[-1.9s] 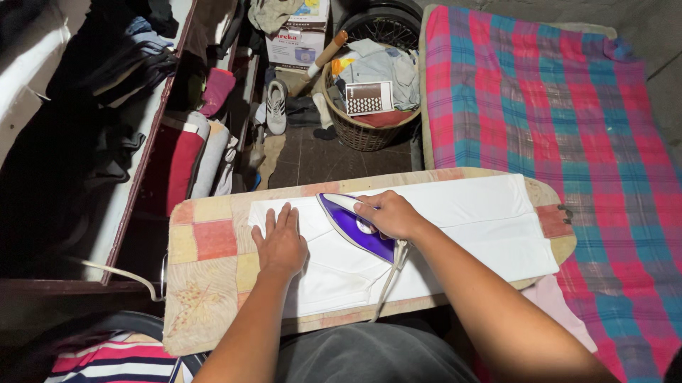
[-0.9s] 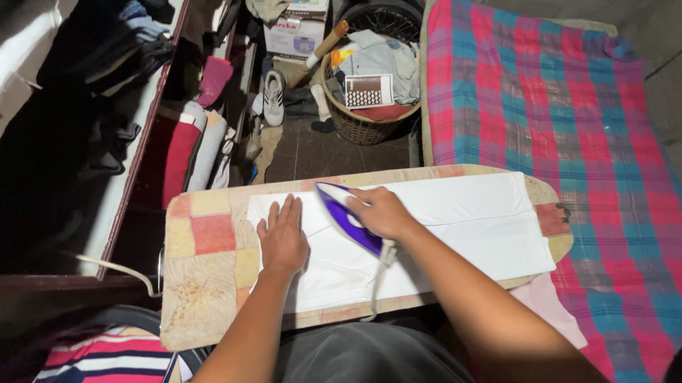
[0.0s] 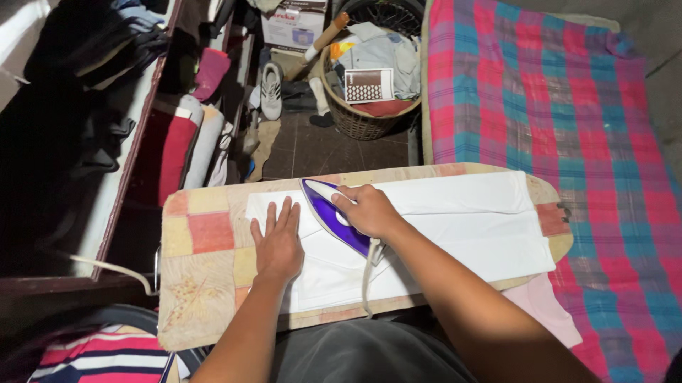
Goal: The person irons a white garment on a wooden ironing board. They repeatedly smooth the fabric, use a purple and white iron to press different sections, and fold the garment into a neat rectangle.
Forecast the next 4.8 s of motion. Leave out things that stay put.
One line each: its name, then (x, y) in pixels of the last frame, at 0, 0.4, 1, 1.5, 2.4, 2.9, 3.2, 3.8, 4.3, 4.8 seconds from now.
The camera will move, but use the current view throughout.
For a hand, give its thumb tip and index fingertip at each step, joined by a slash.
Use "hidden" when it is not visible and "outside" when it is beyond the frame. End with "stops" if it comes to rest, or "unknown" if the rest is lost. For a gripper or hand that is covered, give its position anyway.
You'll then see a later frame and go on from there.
purple and white iron: (338, 217) (339, 218) (377, 224) (333, 219) (343, 218) (369, 210) (330, 218) (364, 216) (343, 218) (388, 219)
right hand: (335, 197)/(339, 191) (334, 197)/(339, 192) (378, 204)/(380, 200) (328, 199)/(331, 193) (338, 196)/(342, 191) (368, 191)/(369, 184) (325, 197)/(330, 192) (358, 194)/(363, 187) (341, 199)/(347, 193) (391, 197)/(392, 195)

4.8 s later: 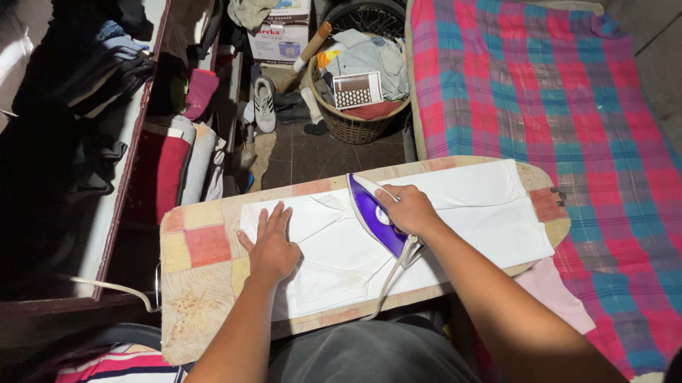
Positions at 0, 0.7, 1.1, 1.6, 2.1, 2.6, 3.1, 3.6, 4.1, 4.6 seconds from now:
purple and white iron: (377, 216) (331, 219) (332, 218) (329, 220) (330, 219) (374, 217) (324, 217) (378, 216) (343, 218) (367, 219)
right hand: (378, 194)/(380, 192) (326, 202)/(333, 193) (325, 199)/(332, 192) (324, 200)/(329, 193) (325, 200)/(332, 193) (373, 197)/(378, 192) (320, 198)/(327, 191) (370, 193)/(375, 183) (338, 198)/(344, 192) (360, 202)/(364, 191)

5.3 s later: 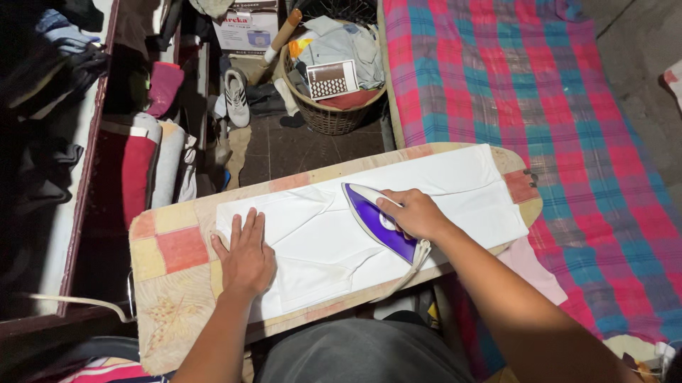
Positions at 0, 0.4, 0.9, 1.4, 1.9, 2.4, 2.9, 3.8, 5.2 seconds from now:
purple and white iron: (382, 221) (327, 222) (369, 215) (319, 211) (325, 202) (326, 207) (319, 222) (308, 227) (326, 209)
left hand: (264, 247)/(259, 214) (272, 240)/(264, 206) (287, 220)/(282, 195) (273, 223)/(277, 196) (268, 222)/(267, 200) (267, 236)/(260, 202) (267, 240)/(260, 200) (263, 243)/(263, 200) (259, 244)/(256, 201)
right hand: (377, 202)/(380, 193) (318, 209)/(322, 198) (366, 192)/(371, 186) (312, 195)/(321, 186) (316, 186)/(323, 176) (319, 186)/(326, 179) (305, 217)/(305, 206) (294, 222)/(291, 213) (322, 186)/(327, 180)

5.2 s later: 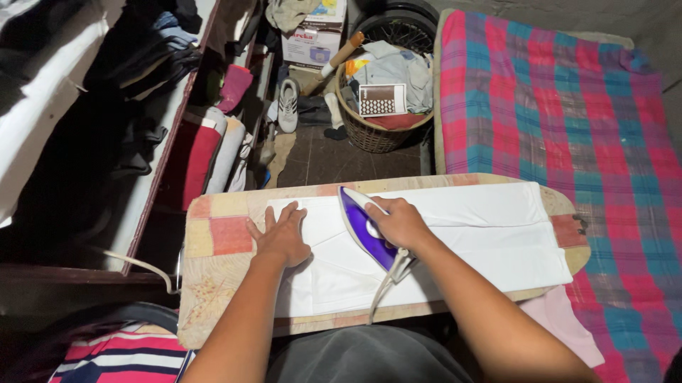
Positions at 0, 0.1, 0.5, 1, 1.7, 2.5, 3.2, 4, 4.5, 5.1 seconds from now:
purple and white iron: (369, 228) (374, 227) (340, 219) (380, 228) (350, 232) (355, 242) (336, 249) (336, 249) (322, 243) (247, 234)
left hand: (301, 252)/(302, 211) (305, 248)/(302, 210) (311, 234)/(305, 204) (307, 248)/(313, 221) (307, 254)/(314, 231) (306, 259)/(308, 245) (299, 268)/(299, 248) (294, 269)/(296, 250) (278, 252)/(279, 240) (243, 230)/(254, 236)
right hand: (368, 205)/(372, 200) (374, 206)/(378, 201) (338, 199)/(344, 193) (383, 207)/(387, 202) (349, 214)/(353, 208) (348, 228)/(353, 217) (323, 241)/(325, 231) (322, 242)/(322, 232) (313, 230)/(311, 221) (243, 251)/(233, 233)

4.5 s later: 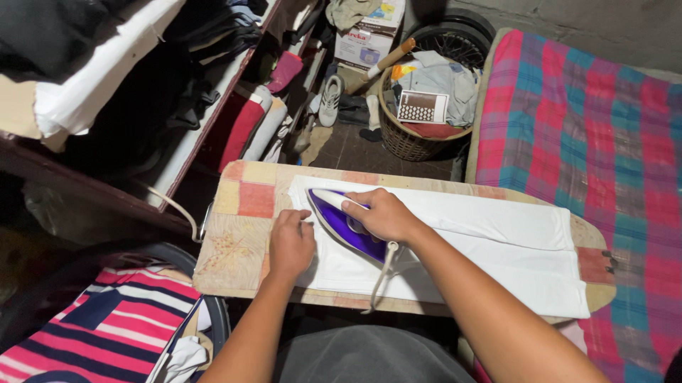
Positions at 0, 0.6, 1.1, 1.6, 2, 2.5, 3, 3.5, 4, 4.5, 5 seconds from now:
purple and white iron: (348, 224) (283, 200) (234, 178) (239, 175) (258, 185) (220, 178) stops
white garment: (437, 245) (437, 245) (437, 245) (437, 245) (437, 245) (437, 245) (437, 245) (437, 245) (437, 245) (437, 245) (417, 231)
left hand: (306, 224)/(309, 214) (281, 192)/(289, 200) (238, 201)/(232, 189) (246, 205)/(236, 189) (259, 216)/(251, 197) (240, 220)/(202, 212) (381, 257)/(364, 242) (489, 240)/(482, 224) (522, 224)/(523, 211) (524, 220)/(528, 206) (528, 220)/(525, 217)
right hand: (344, 204)/(342, 199) (279, 208)/(272, 193) (293, 209)/(292, 196) (282, 220)/(280, 210) (285, 225)/(284, 217) (406, 231)/(404, 221) (555, 305)/(566, 298) (547, 300)/(573, 297) (535, 296)/(561, 294) (533, 288)/(551, 288) (536, 298)/(539, 294)

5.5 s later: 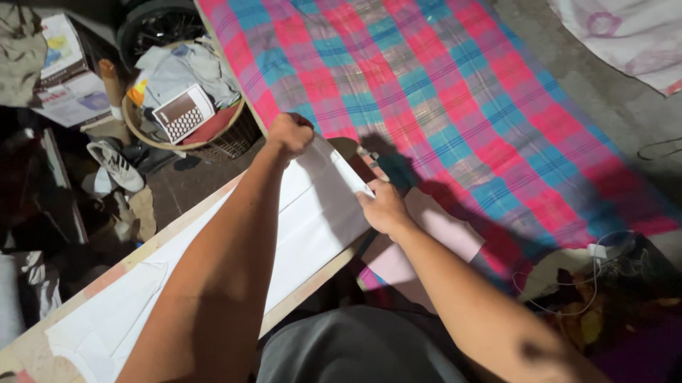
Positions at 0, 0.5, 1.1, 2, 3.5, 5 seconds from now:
white garment: (218, 261) (261, 236) (241, 244) (182, 284) (182, 294) (188, 292)
left hand: (306, 134)/(312, 131) (302, 114)/(309, 113) (268, 133)/(276, 129) (152, 224)/(155, 210) (104, 308)/(115, 290) outside/(155, 354)
right hand: (358, 195)/(362, 192) (352, 168)/(361, 154) (303, 187)/(308, 171) (177, 289)/(188, 255) outside/(146, 340) (261, 308)/(244, 277)

